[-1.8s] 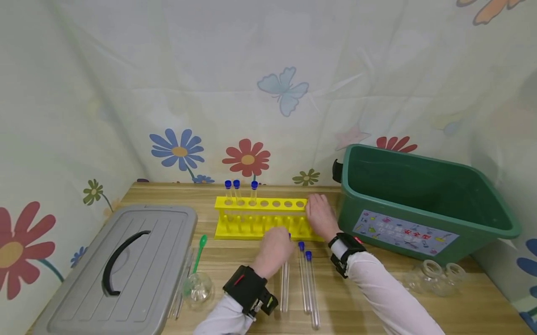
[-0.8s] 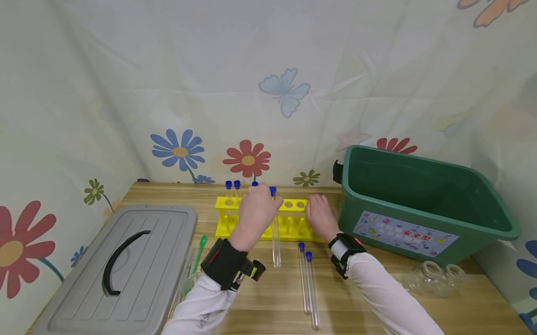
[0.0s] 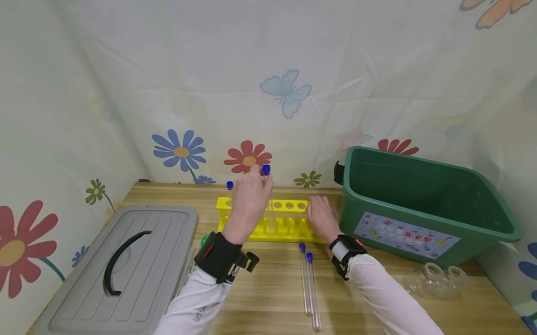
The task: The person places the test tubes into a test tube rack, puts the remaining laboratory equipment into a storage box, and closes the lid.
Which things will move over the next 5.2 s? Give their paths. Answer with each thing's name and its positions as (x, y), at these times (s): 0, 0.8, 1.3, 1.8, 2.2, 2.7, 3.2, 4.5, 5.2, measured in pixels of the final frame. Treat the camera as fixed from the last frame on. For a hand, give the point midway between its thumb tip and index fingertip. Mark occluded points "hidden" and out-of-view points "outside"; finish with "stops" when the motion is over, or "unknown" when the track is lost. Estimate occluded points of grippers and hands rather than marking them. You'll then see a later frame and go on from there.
clear test tube with blue cap: (269, 200) (268, 189) (270, 193) (269, 199) (268, 202) (270, 204) (271, 198) stops
left hand: (271, 177) (272, 173) (272, 177) (272, 182) (272, 188) (272, 192) (272, 196) (305, 250) (305, 252)

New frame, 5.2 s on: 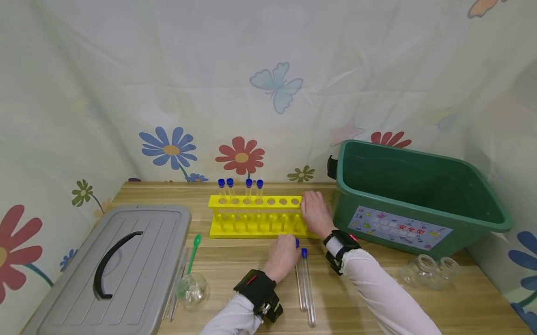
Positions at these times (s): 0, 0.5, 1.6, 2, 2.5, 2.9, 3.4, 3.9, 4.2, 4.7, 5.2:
clear test tube with blue cap: (300, 275) (288, 277) (279, 243) (273, 226) (271, 206) (272, 191) (271, 185) (271, 188) (271, 190) (273, 192) (273, 196)
left hand: (300, 247) (293, 247) (283, 222) (279, 206) (273, 188) (276, 174) (276, 170) (275, 174) (276, 175) (279, 178) (278, 184)

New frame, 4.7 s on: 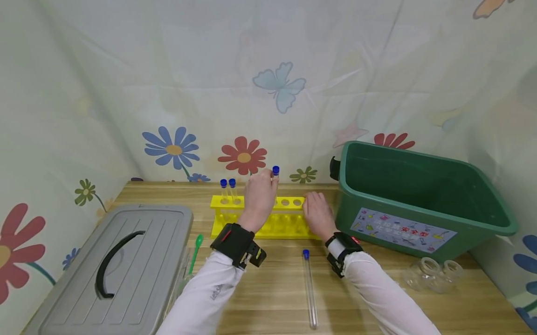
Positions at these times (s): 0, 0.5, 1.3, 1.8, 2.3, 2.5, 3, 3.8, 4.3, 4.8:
clear test tube with blue cap: (310, 288) (310, 288) (310, 288) (310, 288) (310, 288) (310, 288) (310, 288) (298, 289) (296, 270) (290, 237)
left hand: (281, 178) (280, 184) (279, 190) (284, 201) (296, 226) (300, 236) (307, 255) (306, 259) (302, 245) (296, 216)

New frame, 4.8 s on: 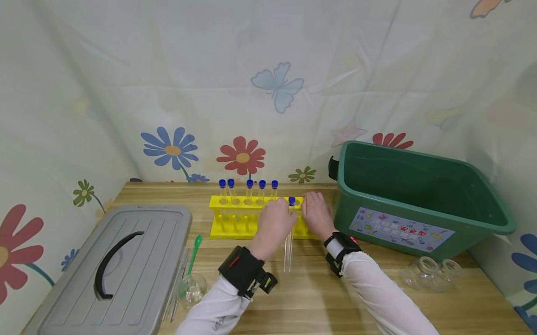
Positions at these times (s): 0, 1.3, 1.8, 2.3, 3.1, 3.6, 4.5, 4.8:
clear test tube with blue cap: (289, 236) (284, 190) (284, 196) (286, 200) stops
left hand: (294, 215) (290, 175) (291, 182) (292, 186) (290, 191) (294, 202) (244, 213) (243, 213)

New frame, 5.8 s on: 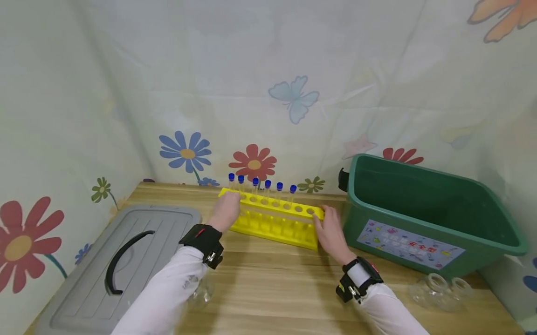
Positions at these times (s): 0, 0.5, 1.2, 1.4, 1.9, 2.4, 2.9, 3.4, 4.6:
clear test tube with blue cap: (266, 202) (257, 196) (244, 189) (244, 189) (245, 189) (239, 186) (217, 182) (200, 179) hidden
clear test tube with blue cap: (278, 204) (268, 200) (254, 192) (252, 192) (253, 193) (247, 190) (229, 185) (214, 181) hidden
clear test tube with blue cap: (289, 207) (279, 203) (266, 193) (263, 193) (263, 196) (257, 192) (241, 187) (226, 183) hidden
yellow test tube rack: (270, 219) (261, 214) (248, 208) (246, 208) (247, 208) (241, 202) (224, 198) (209, 194) hidden
green plastic storage box: (425, 214) (425, 214) (425, 214) (425, 214) (425, 214) (425, 214) (425, 214) (424, 213) (366, 211)
left hand: (244, 202) (233, 199) (273, 209) (277, 211) (282, 210) (276, 204) (262, 197) (247, 193) unknown
right hand: (319, 208) (309, 210) (295, 207) (293, 206) (294, 206) (308, 198) (361, 193) (393, 211) (339, 229)

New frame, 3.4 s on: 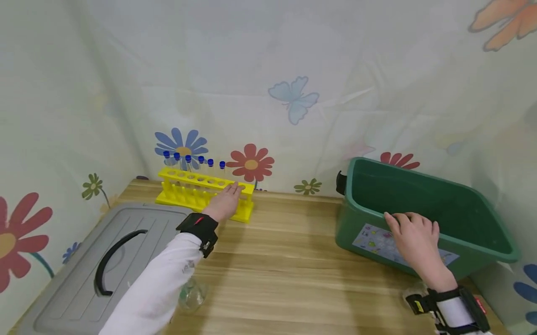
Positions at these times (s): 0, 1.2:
green plastic storage box: (420, 217) (363, 215)
right hand: (390, 215) (337, 232)

